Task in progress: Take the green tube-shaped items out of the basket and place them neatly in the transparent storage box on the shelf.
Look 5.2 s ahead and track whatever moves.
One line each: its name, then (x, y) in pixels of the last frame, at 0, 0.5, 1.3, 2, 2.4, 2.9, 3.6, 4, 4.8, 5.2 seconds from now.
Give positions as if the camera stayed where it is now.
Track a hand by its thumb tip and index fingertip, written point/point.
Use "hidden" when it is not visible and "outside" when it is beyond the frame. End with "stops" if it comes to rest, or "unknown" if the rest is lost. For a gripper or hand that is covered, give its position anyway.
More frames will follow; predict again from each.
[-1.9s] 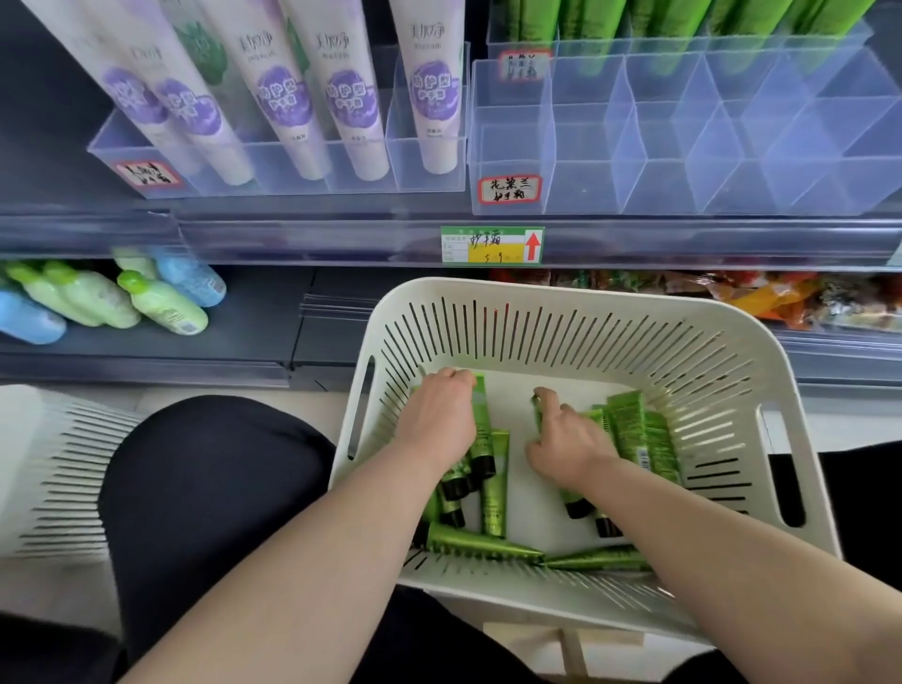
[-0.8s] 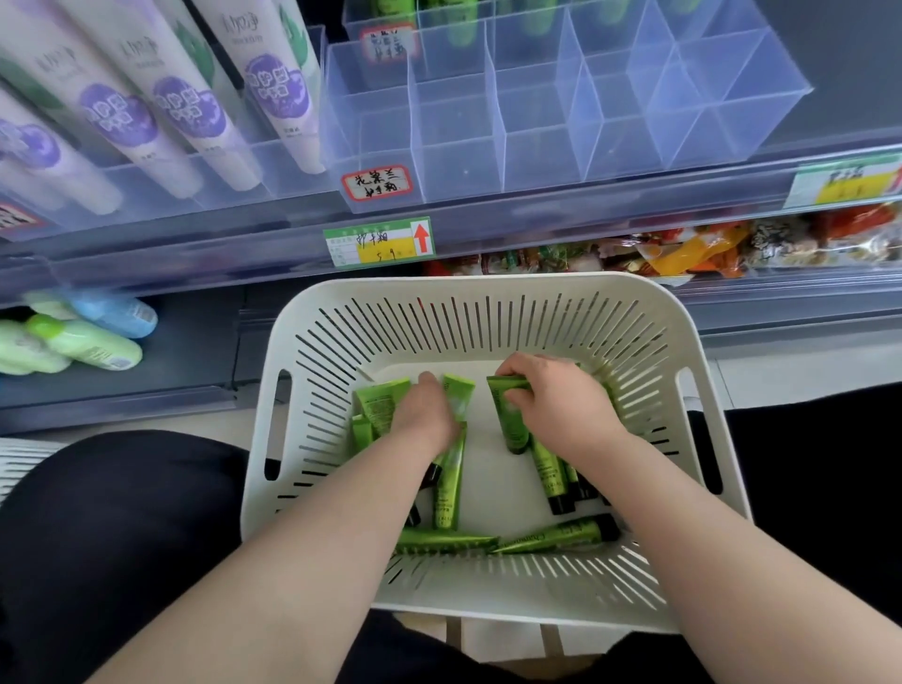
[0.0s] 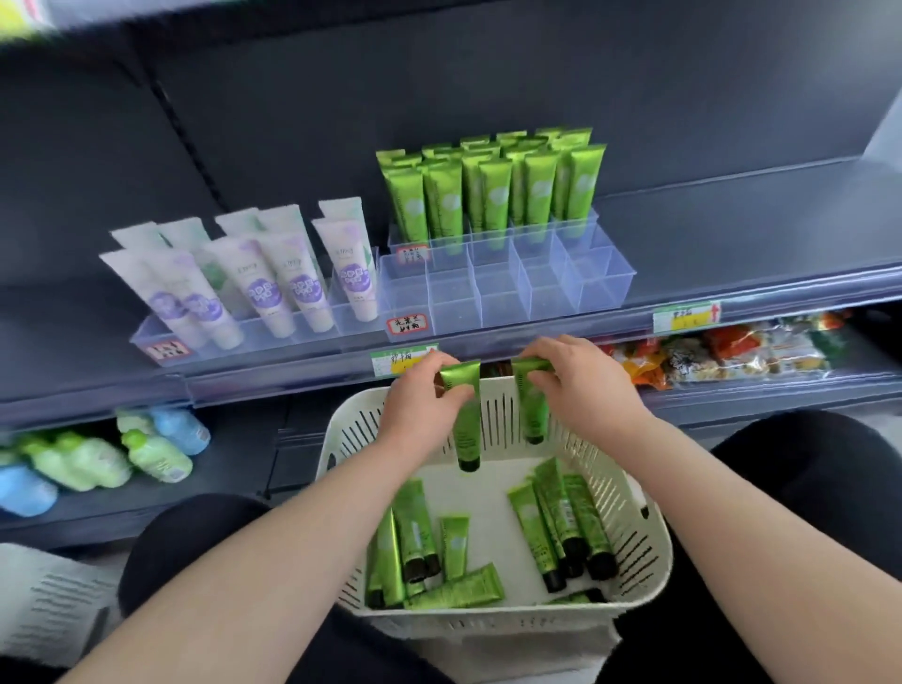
green tube with black cap: (533, 401) (601, 228) (599, 207) (594, 234) (605, 218) stops
green tube with black cap: (465, 413) (543, 205) (571, 214) stops
green tube with black cap: (536, 533) (536, 533) (536, 533) (536, 533) (536, 533) (536, 533) (536, 533) (513, 508) (520, 484) (514, 434)
green tube with black cap: (454, 591) (454, 591) (454, 591) (454, 591) (454, 591) (454, 591) (454, 591) (454, 591) (483, 522) (451, 463)
left hand: (472, 384)/(464, 369) (523, 160)/(519, 142) (562, 167)/(564, 154) (545, 193)/(549, 166) (506, 282)/(511, 256) (449, 465)/(451, 442) (442, 495)/(445, 480) (458, 539)/(466, 536) (476, 531)/(474, 527) (454, 442)/(460, 429)
right hand: (532, 370)/(521, 353) (630, 160)/(615, 140) (622, 140)/(611, 126) (606, 168)/(590, 154) (562, 273)/(537, 255) (532, 459)/(504, 442) (531, 500)/(510, 472) (505, 486)/(505, 481) (521, 465)/(511, 460) (519, 414)/(507, 414)

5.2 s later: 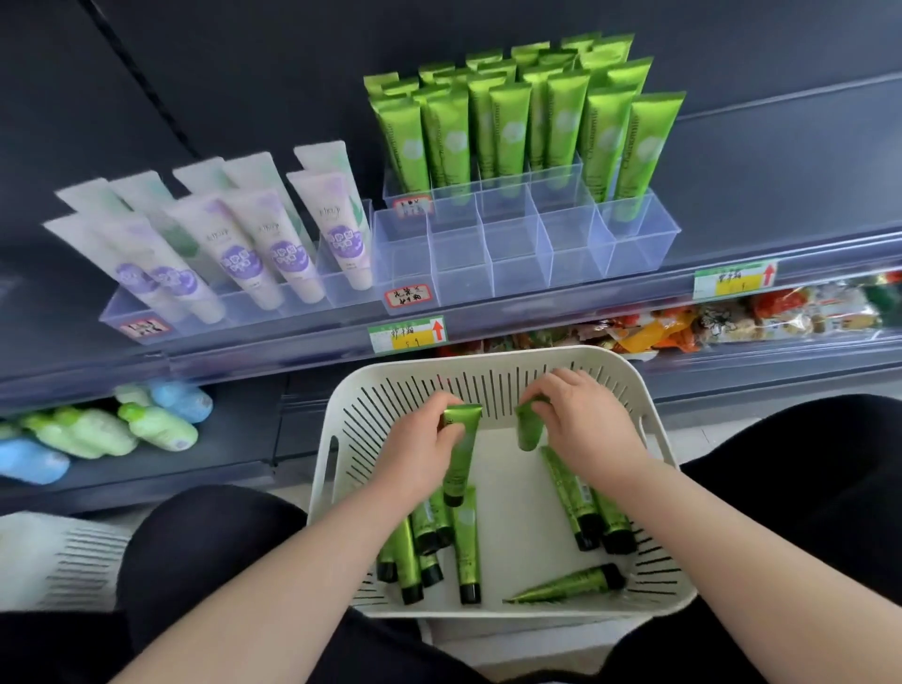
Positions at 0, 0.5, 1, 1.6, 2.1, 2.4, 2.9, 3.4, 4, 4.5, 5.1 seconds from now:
green tube with black cap: (530, 423) (599, 225) (643, 140) (597, 116) (559, 172) stops
green tube with black cap: (459, 451) (500, 200) (558, 132) (544, 158) (538, 163) stops
green tube with black cap: (467, 543) (467, 543) (467, 543) (467, 543) (467, 543) (467, 543) (467, 543) (467, 543) (456, 522) (504, 468) (521, 485)
green tube with black cap: (419, 499) (419, 499) (419, 499) (419, 499) (419, 499) (419, 499) (419, 499) (419, 499) (419, 516) (430, 536) (477, 487)
left hand: (463, 425)/(469, 412) (474, 163)/(467, 125) (550, 83)/(551, 65) (524, 130)/(518, 99) (506, 166)/(507, 128) (503, 179)/(506, 145) (474, 334)/(482, 306) (420, 456)/(425, 428) (420, 462)/(424, 437) (429, 503)/(437, 461) (467, 495)/(462, 483)
right hand: (535, 397)/(521, 397) (624, 161)/(604, 153) (677, 75)/(654, 71) (622, 50)/(606, 42) (574, 125)/(564, 115) (579, 113)/(564, 88) (534, 325)/(517, 309) (485, 479)/(466, 459) (466, 507)/(459, 478) (505, 460)/(488, 456) (510, 459)/(495, 454)

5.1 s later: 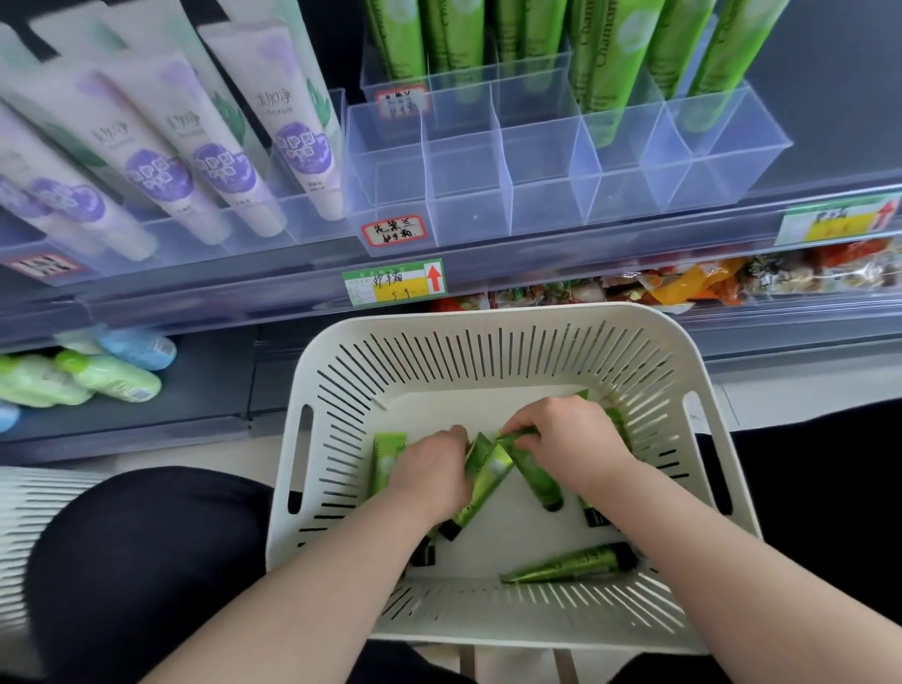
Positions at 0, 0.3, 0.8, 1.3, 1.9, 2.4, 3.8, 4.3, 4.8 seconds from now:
green tube with black cap: (533, 472) (539, 450) (661, 317) outside outside outside (546, 84) stops
green tube with black cap: (476, 458) (462, 442) (507, 244) outside (512, 45) (512, 66) stops
left hand: (465, 467)/(459, 452) (465, 419)/(476, 394) (477, 196)/(500, 151) outside outside (435, 16)/outside (403, 427)/(426, 403) (411, 430)/(430, 410) (385, 449)/(404, 422)
right hand: (518, 433)/(500, 426) (536, 400)/(517, 392) (633, 220)/(605, 197) outside outside outside (514, 433)/(487, 411) (478, 479)/(497, 423) (485, 467)/(486, 459)

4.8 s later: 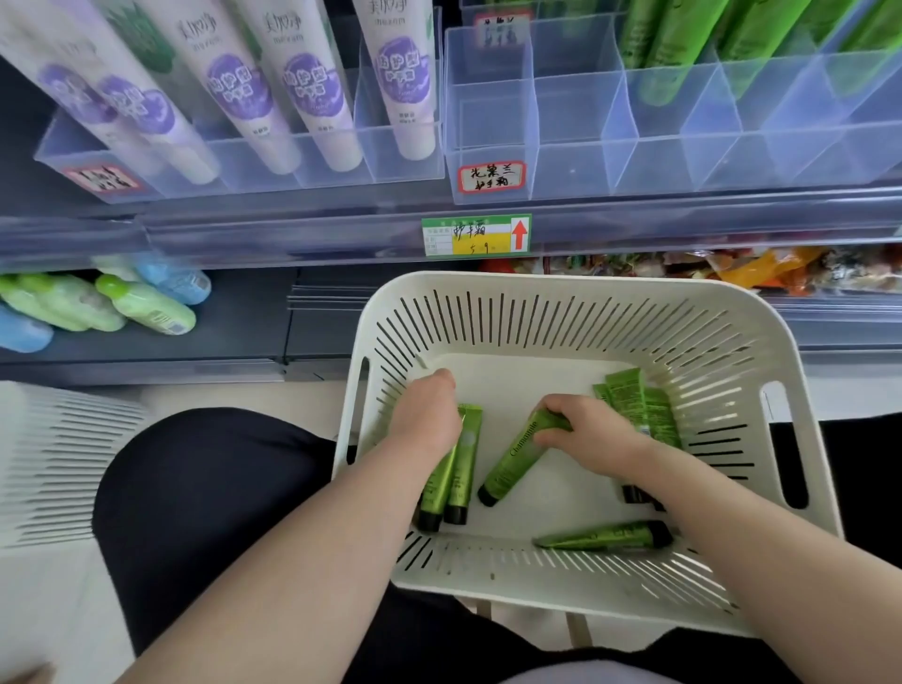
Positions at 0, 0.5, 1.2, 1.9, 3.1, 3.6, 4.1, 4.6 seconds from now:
green tube with black cap: (519, 458) (558, 445) (545, 450) (577, 371) outside outside outside (583, 37)
green tube with black cap: (435, 487) (435, 487) (449, 491) (531, 422) outside (549, 11) stops
left hand: (430, 407)/(448, 382) (453, 432)/(469, 415) (425, 411)/(450, 408) (534, 373)/(543, 367) outside outside (498, 59)/(520, 17) (483, 95)/(509, 64)
right hand: (533, 435)/(534, 428) (559, 425)/(548, 407) (552, 435)/(537, 419) (606, 359)/(594, 342) outside outside outside outside

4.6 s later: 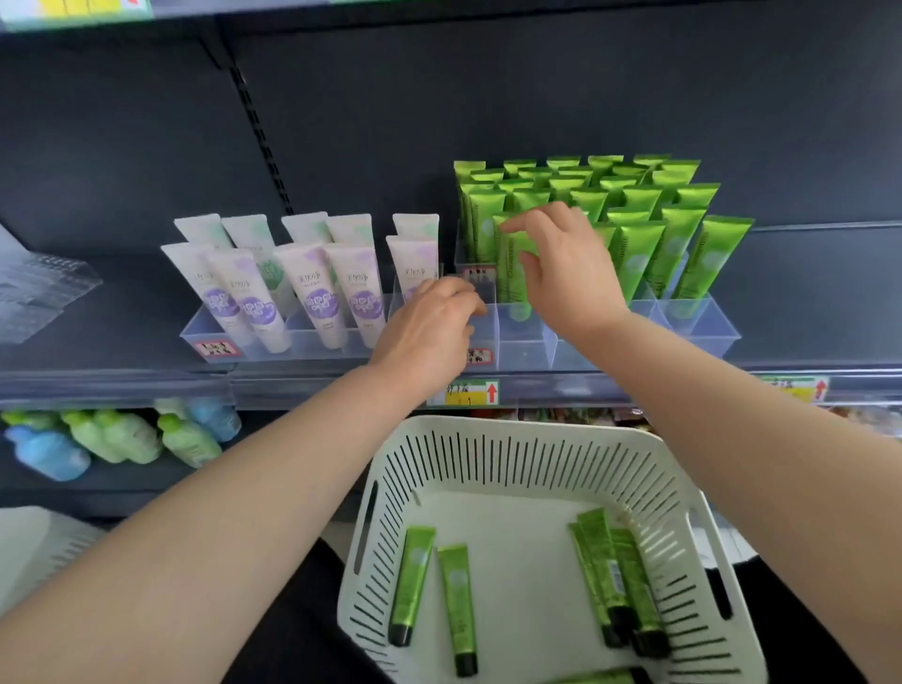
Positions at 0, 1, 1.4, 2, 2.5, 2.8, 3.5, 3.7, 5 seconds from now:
green tube with black cap: (458, 606) (458, 606) (482, 586) (514, 599) (530, 569) (537, 540) (582, 456) (602, 383) (488, 225)
green tube with black cap: (410, 584) (408, 614) (419, 536) (460, 560) (477, 567) (477, 572) (486, 438) (483, 338) (460, 257)
left hand: (465, 316)/(480, 301) (419, 539)/(431, 526) (430, 559)/(435, 556) (445, 573)/(443, 545) (465, 560)/(464, 537) (460, 572)/(464, 556) (500, 408)/(501, 395) (497, 306)/(502, 287) (426, 223)/(447, 209)
right hand: (536, 250)/(512, 222) (482, 565)/(458, 554) (479, 601)/(471, 593) (508, 600)/(503, 534) (531, 550)/(523, 533) (536, 530)/(521, 520) (582, 422)/(566, 402) (605, 345)/(587, 323) (497, 179)/(486, 158)

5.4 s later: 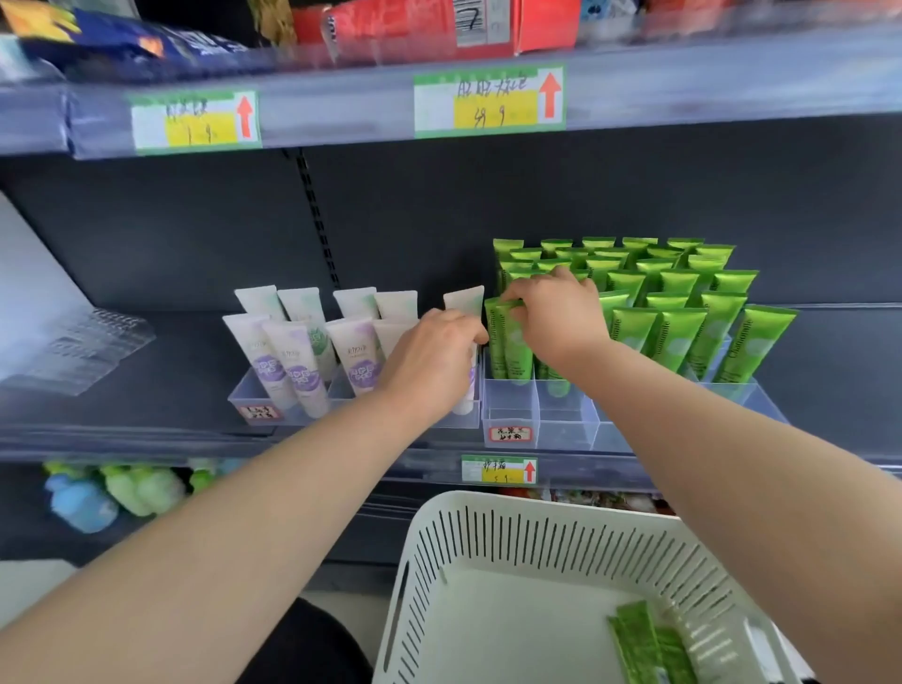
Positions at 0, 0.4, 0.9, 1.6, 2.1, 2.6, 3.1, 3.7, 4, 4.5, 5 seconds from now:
green tube with black cap: hidden hidden outside outside outside outside outside outside outside (597, 520) (739, 354)
green tube with black cap: (644, 643) (644, 643) (644, 643) (644, 643) outside (567, 676) outside outside (591, 646) (670, 524) (757, 368)
left hand: (454, 347)/(482, 330) (491, 375)/(515, 367) (553, 549)/(573, 544) (481, 660)/(506, 639) (460, 661)/(474, 635) (441, 666)/(452, 652) (482, 674)/(472, 663) (482, 671)/(477, 658) (500, 633)/(507, 621) (570, 454)/(588, 450) (696, 283)/(712, 276)
right hand: (527, 305)/(504, 291) (553, 324)/(535, 300) (638, 578)/(615, 540) (622, 670)/(605, 635) outside/(549, 625) outside/(563, 652) (603, 655)/(597, 645) (593, 656)/(581, 645) (599, 621)/(582, 615) (704, 494)/(677, 479) (813, 328)/(786, 306)

